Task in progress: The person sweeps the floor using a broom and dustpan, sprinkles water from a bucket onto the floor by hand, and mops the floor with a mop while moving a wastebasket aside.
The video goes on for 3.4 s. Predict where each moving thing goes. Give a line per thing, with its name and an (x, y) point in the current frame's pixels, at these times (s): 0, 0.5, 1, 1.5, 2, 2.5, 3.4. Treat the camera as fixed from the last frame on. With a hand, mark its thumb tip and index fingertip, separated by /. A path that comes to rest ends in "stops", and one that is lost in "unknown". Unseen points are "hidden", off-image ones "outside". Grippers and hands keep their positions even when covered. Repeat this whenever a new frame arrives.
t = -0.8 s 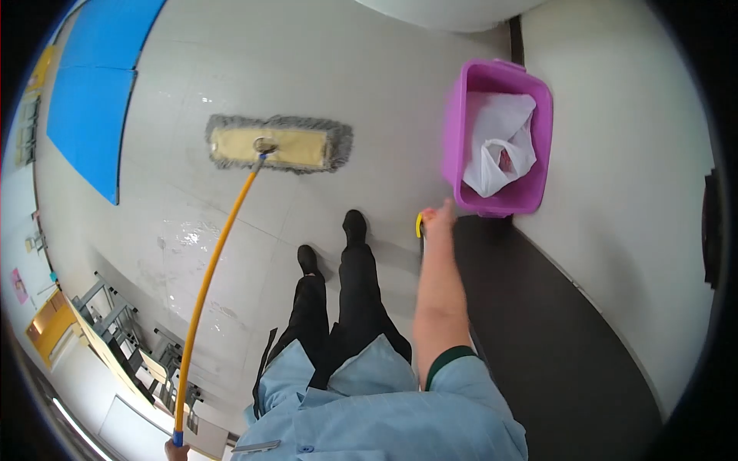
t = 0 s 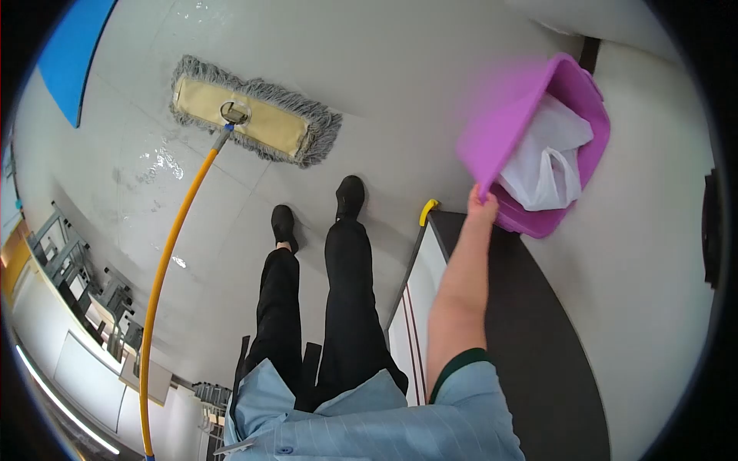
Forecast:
flat dust mop with orange handle: (251, 113) (260, 119) (275, 130) (306, 154) (586, 148) (614, 197) (332, 205)
pink wastebasket with white bag: (537, 146) (486, 58) outside stops

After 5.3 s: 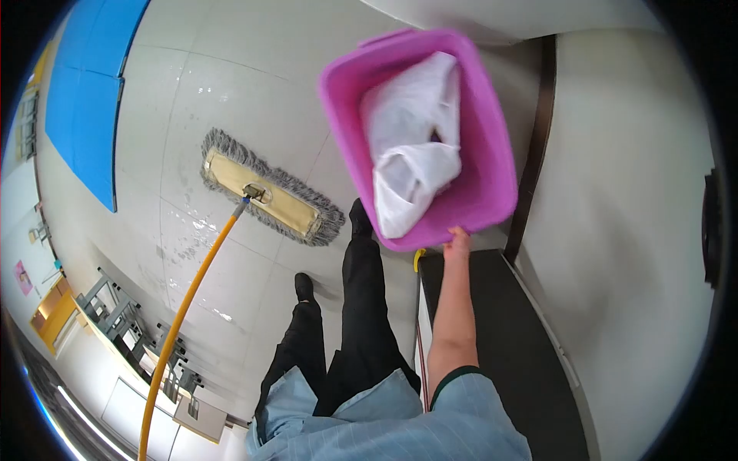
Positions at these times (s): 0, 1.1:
flat dust mop with orange handle: (269, 191) (243, 217)
pink wastebasket with white bag: (417, 141) (540, 188)
right hand: (457, 231)/(463, 226) (292, 306)/(286, 288)

